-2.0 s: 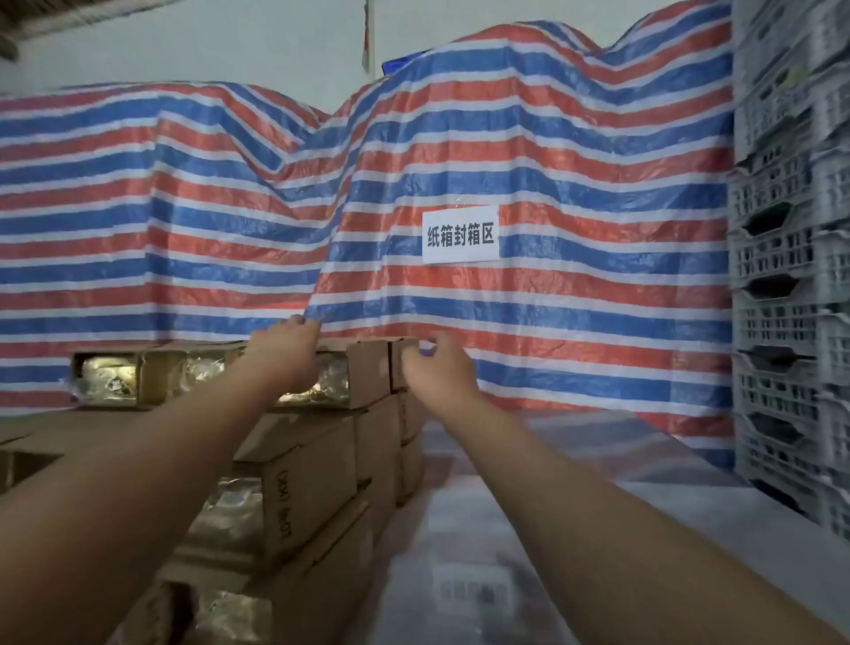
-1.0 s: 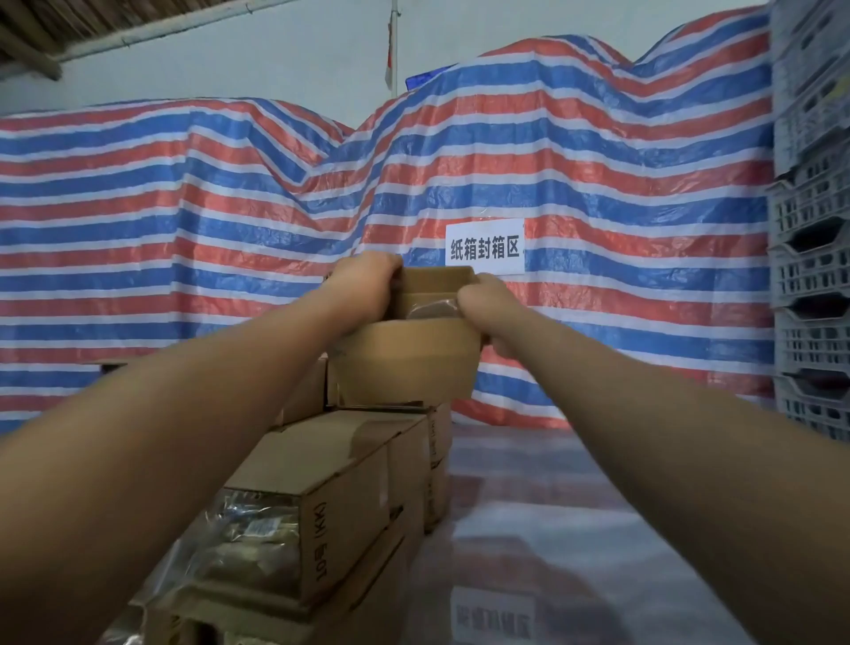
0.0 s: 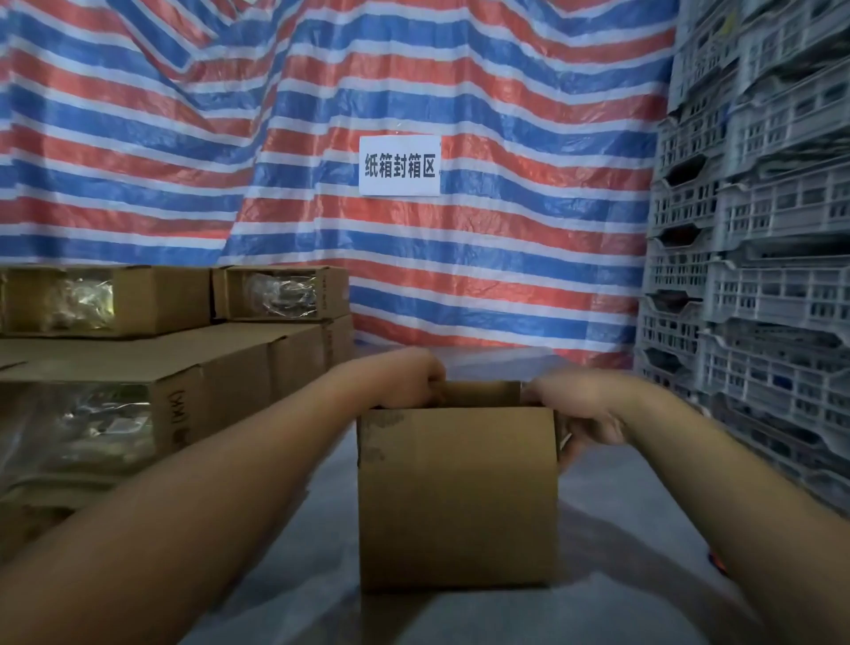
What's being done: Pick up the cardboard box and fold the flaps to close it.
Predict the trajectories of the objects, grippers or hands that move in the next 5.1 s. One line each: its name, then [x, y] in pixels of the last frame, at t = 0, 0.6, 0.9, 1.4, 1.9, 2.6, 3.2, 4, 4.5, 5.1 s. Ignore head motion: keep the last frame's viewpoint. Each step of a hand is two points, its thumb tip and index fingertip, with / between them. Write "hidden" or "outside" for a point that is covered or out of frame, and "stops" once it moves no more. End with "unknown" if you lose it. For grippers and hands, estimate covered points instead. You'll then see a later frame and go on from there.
left hand: [445, 395]/[441, 404] [355, 357]/[383, 360] [366, 395]/[408, 417] [369, 410]/[400, 424] [352, 387]/[392, 423] [384, 391]/[405, 382] [393, 418]/[406, 402] [386, 420]/[402, 392] stops
right hand: [524, 404]/[513, 422] [549, 358]/[510, 374] [553, 388]/[501, 430] [533, 391]/[496, 425] [497, 430]/[496, 430] [514, 416]/[496, 429] [513, 415]/[497, 424] [540, 398]/[532, 376] [532, 393]/[509, 384] [514, 392]/[497, 377]

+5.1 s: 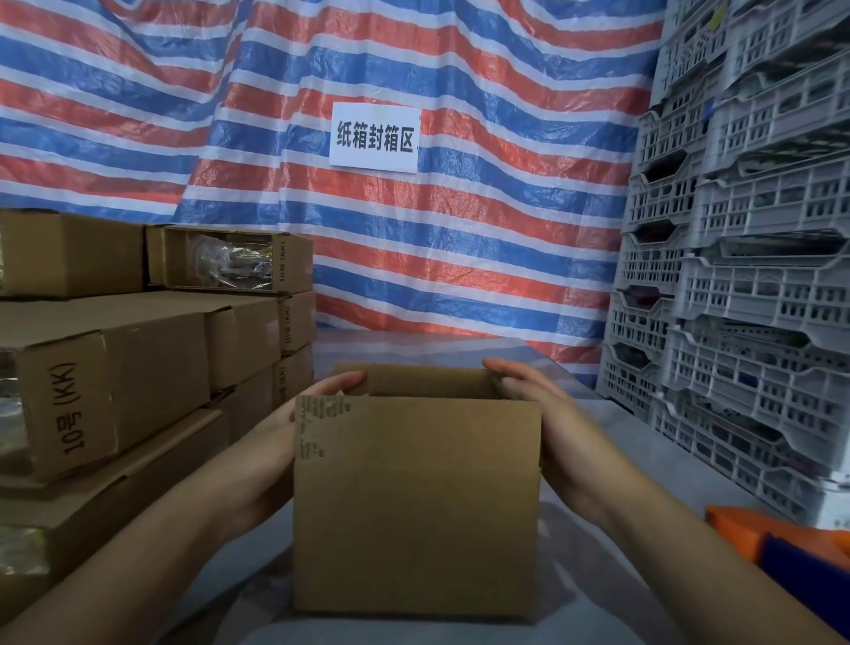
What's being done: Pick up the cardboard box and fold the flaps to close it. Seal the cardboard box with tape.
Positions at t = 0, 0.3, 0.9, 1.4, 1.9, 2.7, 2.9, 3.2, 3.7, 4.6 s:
brown cardboard box with printed corner: [417, 492] [418, 495] [421, 501] [423, 508] [421, 512] [422, 524] [424, 526] stops
orange and blue tape dispenser: [792, 561] [792, 561] [792, 561] [792, 561] [792, 561] [792, 561] [792, 561] [792, 561] outside hidden
left hand: [350, 410]/[367, 368] [349, 414]/[366, 370] [291, 391]/[364, 425] [352, 427]/[337, 364] [347, 423]/[337, 349] [476, 438]/[457, 386] [500, 484]/[473, 412] [490, 493]/[469, 411] [495, 494]/[468, 408] [333, 312]/[395, 373]
right hand: [496, 379]/[477, 360] [484, 395]/[474, 387] [549, 386]/[476, 407] [489, 432]/[502, 410] [490, 427]/[497, 352] [486, 427]/[476, 409] [482, 428]/[473, 413] [601, 421]/[627, 420] [738, 558]/[835, 580] [438, 269]/[455, 336]

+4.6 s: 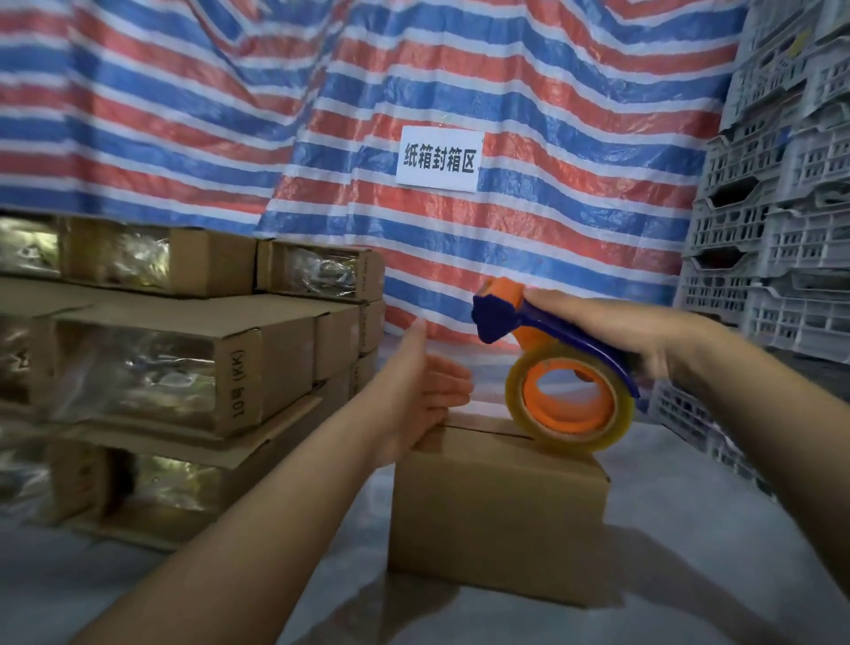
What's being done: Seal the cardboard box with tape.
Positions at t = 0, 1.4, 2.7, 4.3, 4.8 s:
orange and blue tape dispenser: [558, 366] [531, 390] [499, 396] hidden [719, 461]
left hand: [429, 324]/[475, 378] [392, 372]/[405, 372] [386, 433]/[391, 440] [434, 428]/[422, 398] [505, 411]/[462, 371]
right hand: [526, 296]/[529, 350] [463, 336]/[498, 371] [425, 371]/[471, 387] unknown

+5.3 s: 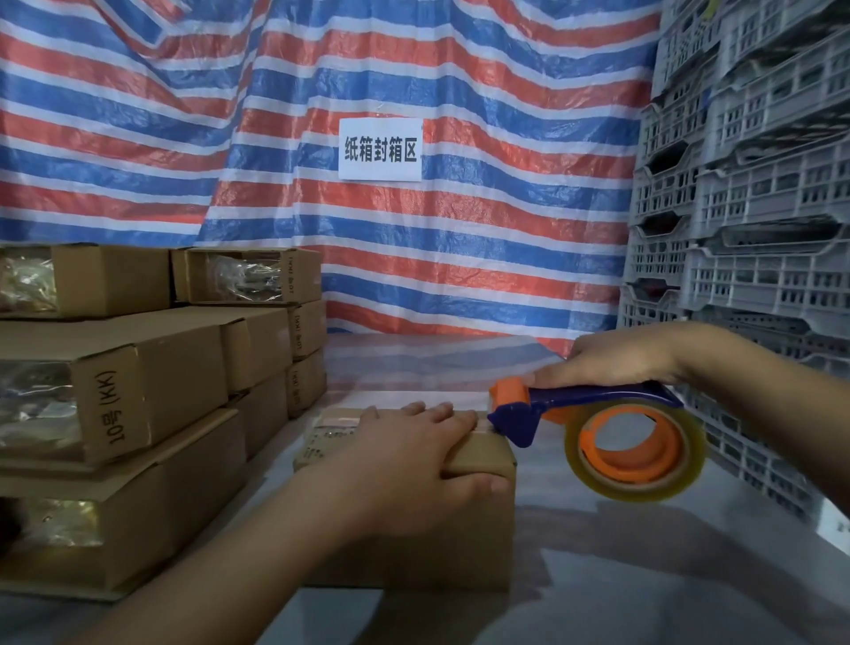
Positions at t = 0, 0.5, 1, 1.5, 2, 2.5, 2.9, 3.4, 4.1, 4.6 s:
brown cardboard box with printed corner: [405, 499] [408, 501] [407, 502] [407, 501] [411, 501] [404, 498] [402, 502] [407, 501] [403, 436] [385, 381]
orange and blue tape dispenser: [604, 432] [652, 449] [616, 432] [687, 510] [703, 530] stops
left hand: [499, 481]/[485, 406] [499, 480]/[499, 404] [496, 477]/[497, 412] [496, 477]/[496, 410] [492, 472]/[498, 414] [409, 468]/[384, 390] [360, 467]/[333, 397] [335, 474]/[334, 440] [345, 393]/[350, 407] [346, 348]/[350, 361]
right hand: [521, 376]/[570, 414] [542, 425]/[605, 425] [543, 425]/[577, 393] [620, 492]/[705, 502] [483, 389]/[480, 414] [450, 432]/[460, 413] [456, 434]/[484, 401] [459, 466]/[474, 439] [438, 413]/[450, 422] [418, 359]/[418, 369]

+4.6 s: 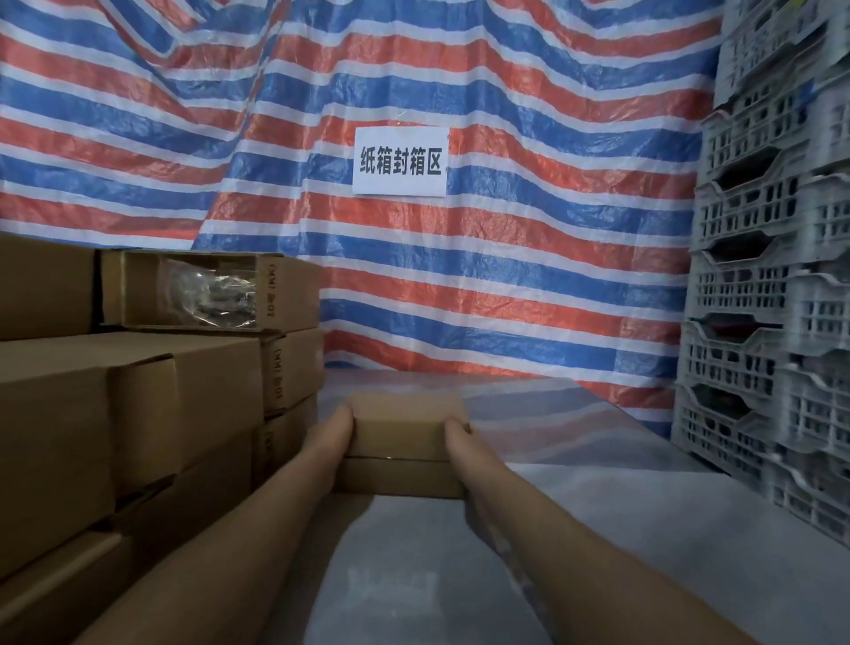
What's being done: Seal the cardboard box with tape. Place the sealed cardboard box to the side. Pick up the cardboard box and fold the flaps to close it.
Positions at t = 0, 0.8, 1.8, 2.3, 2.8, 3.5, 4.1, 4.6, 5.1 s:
plain brown cardboard box: [42, 286] [42, 286] [69, 320] [80, 293] [230, 259] [497, 581] [498, 594] [511, 602] [524, 611]
left hand: [348, 396]/[352, 414] [393, 310]/[420, 357] outside outside outside [452, 572]/[394, 573] [288, 482]/[377, 534] unknown
right hand: [451, 417]/[448, 429] [444, 352]/[425, 388] outside outside outside [701, 580]/[701, 599] [692, 536]/[681, 567] unknown

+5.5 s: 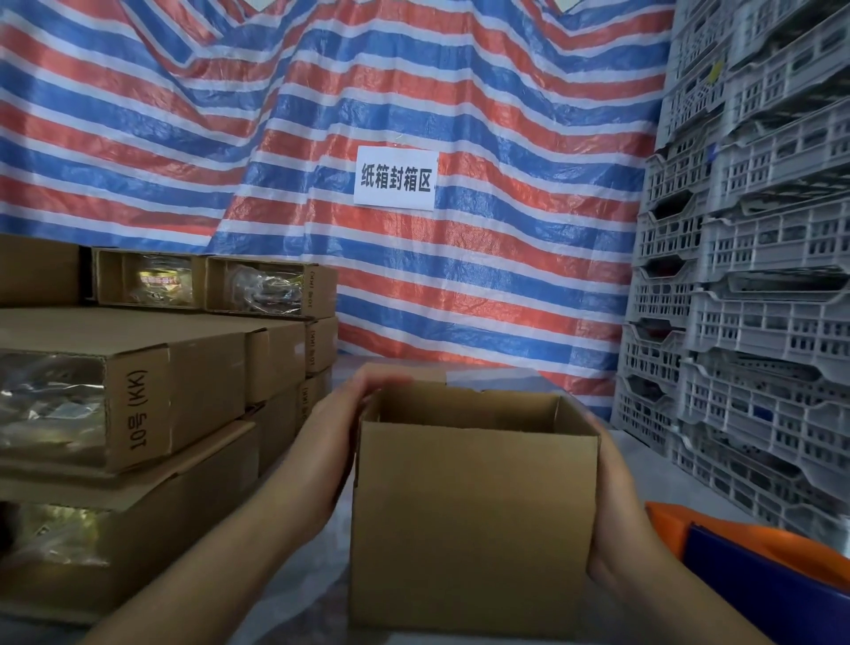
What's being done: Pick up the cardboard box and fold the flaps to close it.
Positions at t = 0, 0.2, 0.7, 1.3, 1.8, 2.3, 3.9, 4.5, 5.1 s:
left hand: [397, 399]/[427, 380] [379, 371]/[411, 393] [377, 381]/[410, 383] [373, 374]/[412, 380] [390, 392]/[401, 404] [384, 391]/[395, 360] [346, 383]/[401, 379] [388, 417]/[407, 390] [391, 442]/[386, 371]
right hand: [578, 406]/[526, 453] [575, 414]/[532, 463] [562, 430]/[537, 426] [546, 383]/[520, 405] [544, 405]/[525, 407] [545, 399]/[518, 405] [598, 392]/[533, 410] [539, 416]/[552, 459] [531, 446]/[513, 420]

